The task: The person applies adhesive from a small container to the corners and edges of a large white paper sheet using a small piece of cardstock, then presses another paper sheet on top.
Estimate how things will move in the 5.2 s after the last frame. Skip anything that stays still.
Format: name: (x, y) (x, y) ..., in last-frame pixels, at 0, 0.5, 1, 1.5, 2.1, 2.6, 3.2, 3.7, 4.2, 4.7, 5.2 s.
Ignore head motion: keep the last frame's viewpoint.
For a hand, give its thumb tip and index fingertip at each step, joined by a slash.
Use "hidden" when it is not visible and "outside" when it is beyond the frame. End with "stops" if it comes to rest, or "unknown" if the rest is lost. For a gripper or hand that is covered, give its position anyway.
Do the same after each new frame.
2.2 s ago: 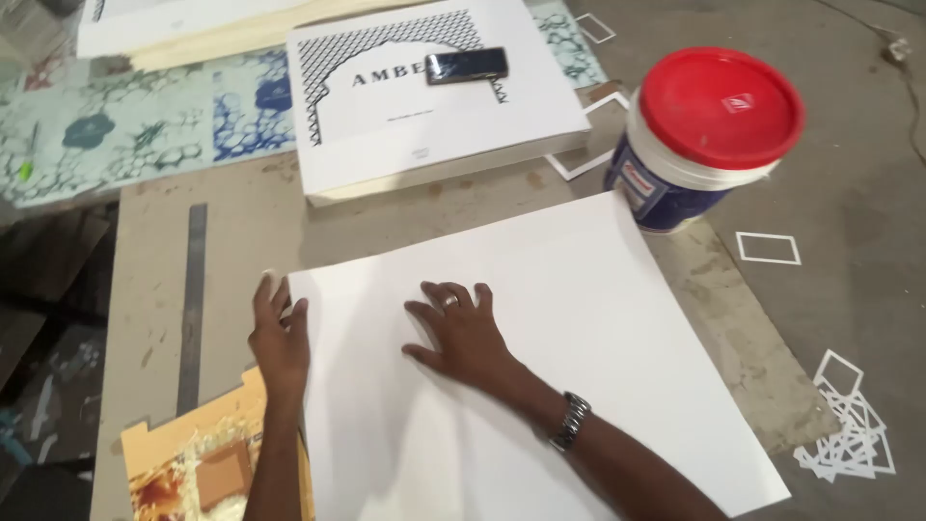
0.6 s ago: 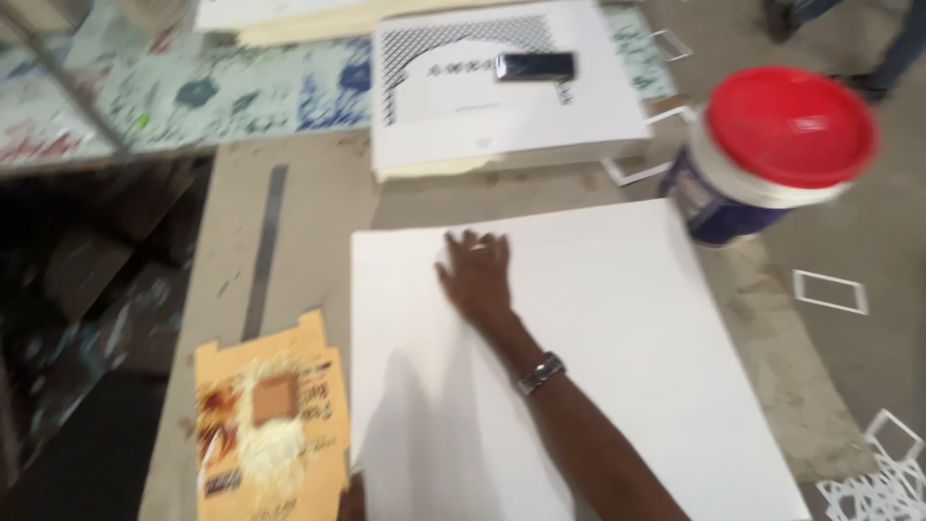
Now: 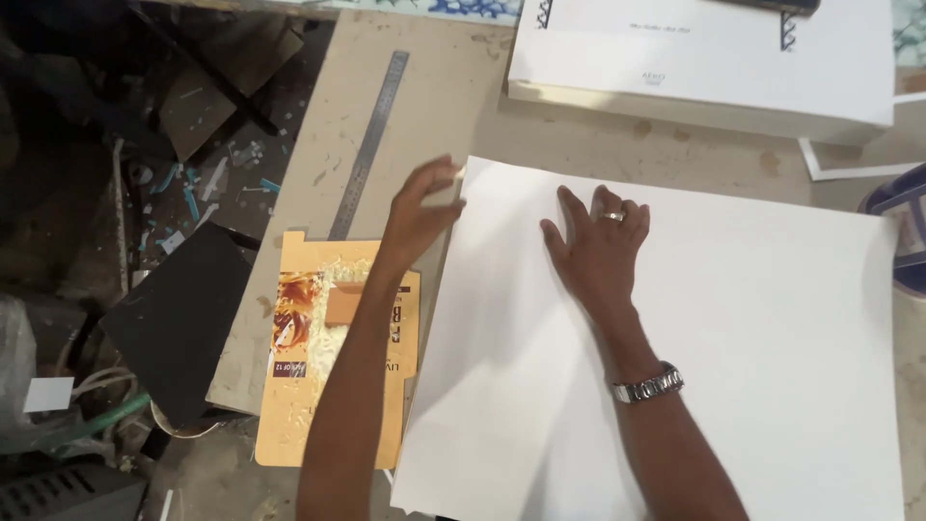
left hand: (462, 207)/(458, 170) (478, 179)/(478, 154) (470, 169)/(480, 147) (464, 196)/(476, 184) (442, 311)/(452, 303) (425, 434)/(422, 430) (380, 377)/(371, 339) (392, 353)/(381, 316) (396, 383)/(393, 366) (437, 216)/(450, 187) (471, 157)/(484, 146)
right hand: (545, 226)/(566, 189) (552, 221)/(572, 189) (557, 218)/(577, 187) (559, 218)/(578, 185) (569, 214)/(591, 187) (585, 213)/(605, 173) (591, 211)/(612, 169) (578, 211)/(599, 179) (565, 199)/(590, 165) (547, 209)/(575, 176) (558, 209)/(588, 176)

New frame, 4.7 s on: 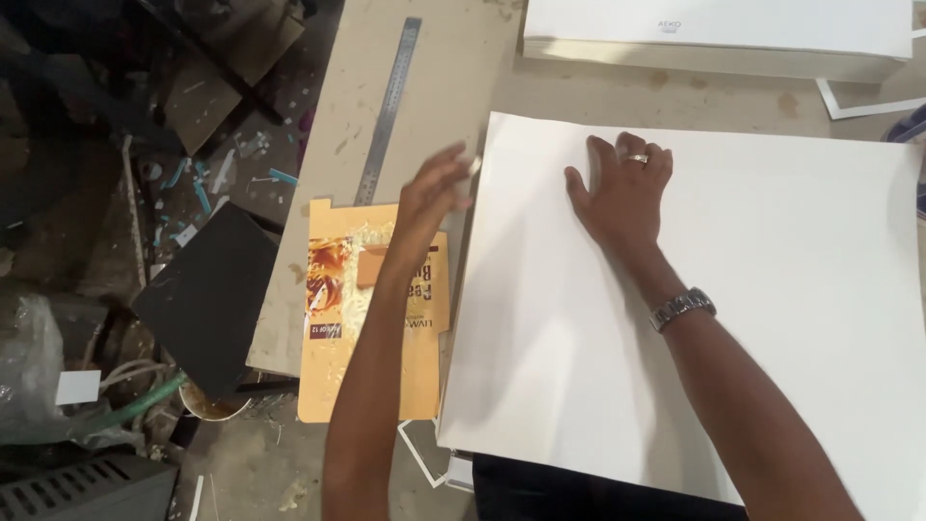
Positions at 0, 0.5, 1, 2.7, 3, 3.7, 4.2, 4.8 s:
left hand: (460, 189)/(471, 158) (488, 129)/(501, 118) (470, 240)/(483, 228) (432, 422)/(450, 418) (443, 302)/(472, 265) (471, 141)/(508, 112) (457, 256)/(486, 248) (456, 447)/(460, 442)

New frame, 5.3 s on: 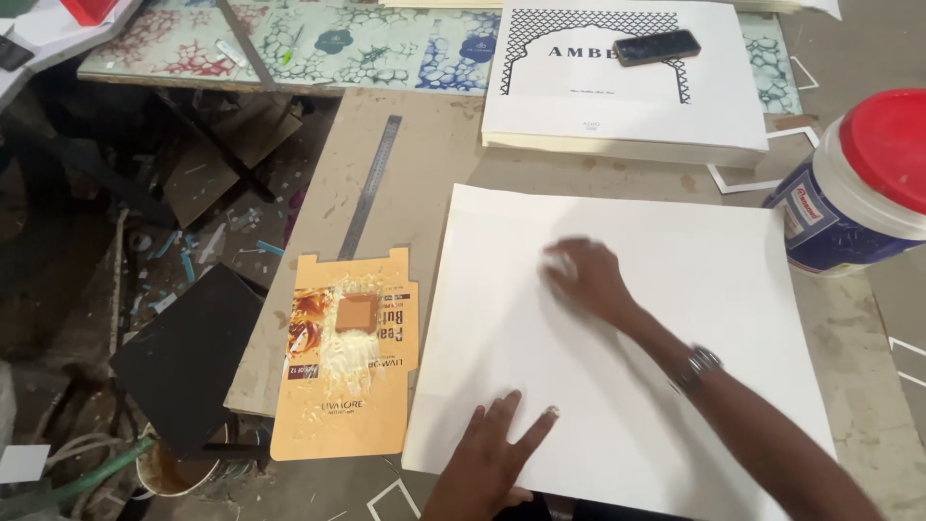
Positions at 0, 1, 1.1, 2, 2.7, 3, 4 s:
large white paper sheet with printed underside: (622, 340) (628, 348) (626, 345) (621, 196) (650, 111) (650, 112) hidden
left hand: (536, 499)/(551, 410) (532, 504)/(520, 382) (536, 494)/(533, 384) (516, 451)/(472, 417) (544, 438)/(521, 400) (547, 439)/(523, 400) (555, 395)/(522, 349)
right hand: (549, 275)/(550, 258) (607, 503)/(583, 429) (613, 485)/(581, 420) (593, 216)/(598, 181) (585, 135)/(603, 121) (592, 126)/(605, 121) (540, 294)/(544, 271)

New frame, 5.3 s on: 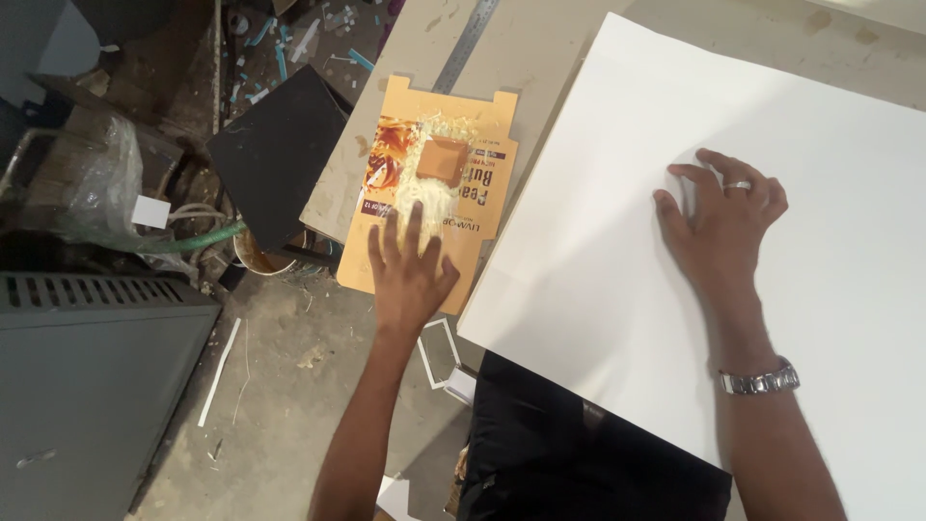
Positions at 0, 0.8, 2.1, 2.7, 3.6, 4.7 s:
large white paper sheet with printed underside: (738, 260) (738, 260) (769, 276) (740, 296) (770, 280) (758, 264)
left hand: (440, 254)/(428, 240) (420, 285)/(424, 268) (601, 67)/(590, 14) (581, 67)/(575, 20) (579, 71)/(568, 16) (582, 64)/(594, 40)
right hand: (660, 199)/(676, 181) (666, 201)/(679, 177) (672, 212)/(699, 177) (924, 265)/outside (625, 166)/(648, 132) (625, 164)/(654, 131)

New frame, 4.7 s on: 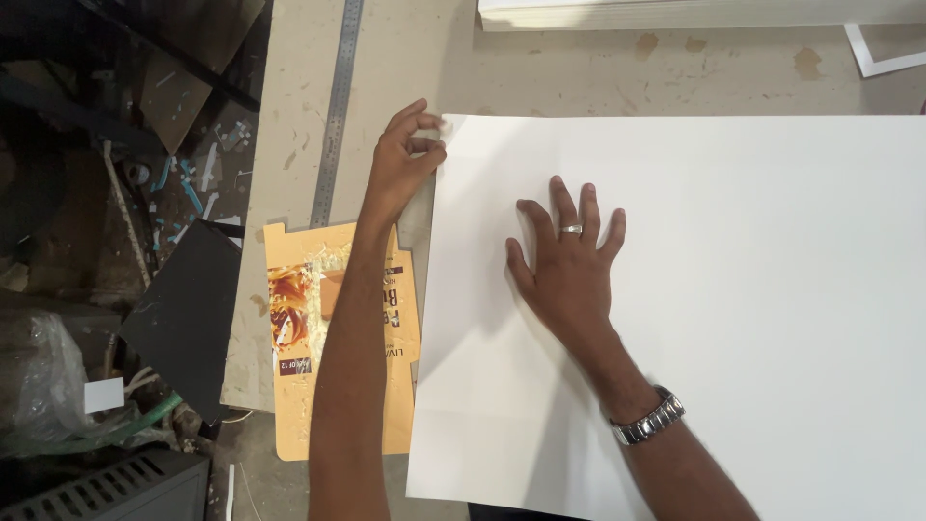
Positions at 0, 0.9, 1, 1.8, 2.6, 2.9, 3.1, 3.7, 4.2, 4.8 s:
left hand: (441, 154)/(444, 127) (437, 146)/(447, 129) (437, 163)/(447, 146) (426, 335)/(438, 320) (389, 460)/(390, 430) (419, 238)/(430, 210) (436, 169)/(450, 147) (442, 120)/(452, 102) (443, 166)/(454, 152) (430, 384)/(438, 380)
right hand: (511, 246)/(527, 205) (514, 244)/(529, 204) (514, 244)/(529, 203) (523, 232)/(539, 192) (528, 225)/(542, 189) (524, 229)/(542, 188) (518, 237)/(537, 197) (517, 242)/(535, 202) (518, 237)/(535, 195) (528, 228)/(545, 188)

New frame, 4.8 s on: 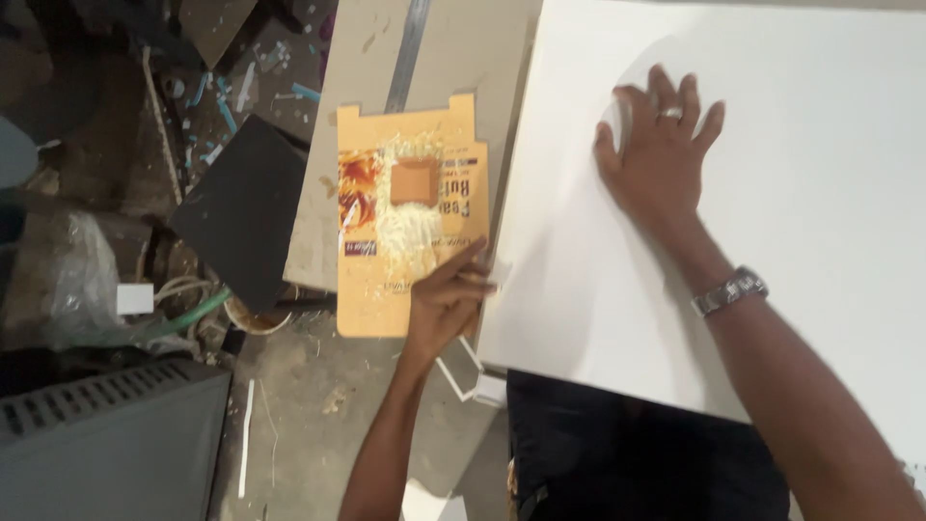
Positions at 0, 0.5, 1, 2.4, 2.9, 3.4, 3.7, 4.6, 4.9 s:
large white paper sheet with printed underside: (738, 203) (738, 203) (720, 246) outside outside outside outside hidden hidden
left hand: (481, 291)/(493, 284) (533, 398)/(510, 347) (575, 402)/(555, 302) (609, 376)/(600, 348) unknown
right hand: (604, 132)/(626, 90) (621, 127)/(622, 122) (639, 410)/(637, 320) outside outside outside outside (601, 143)/(633, 81) (626, 105)/(667, 36)

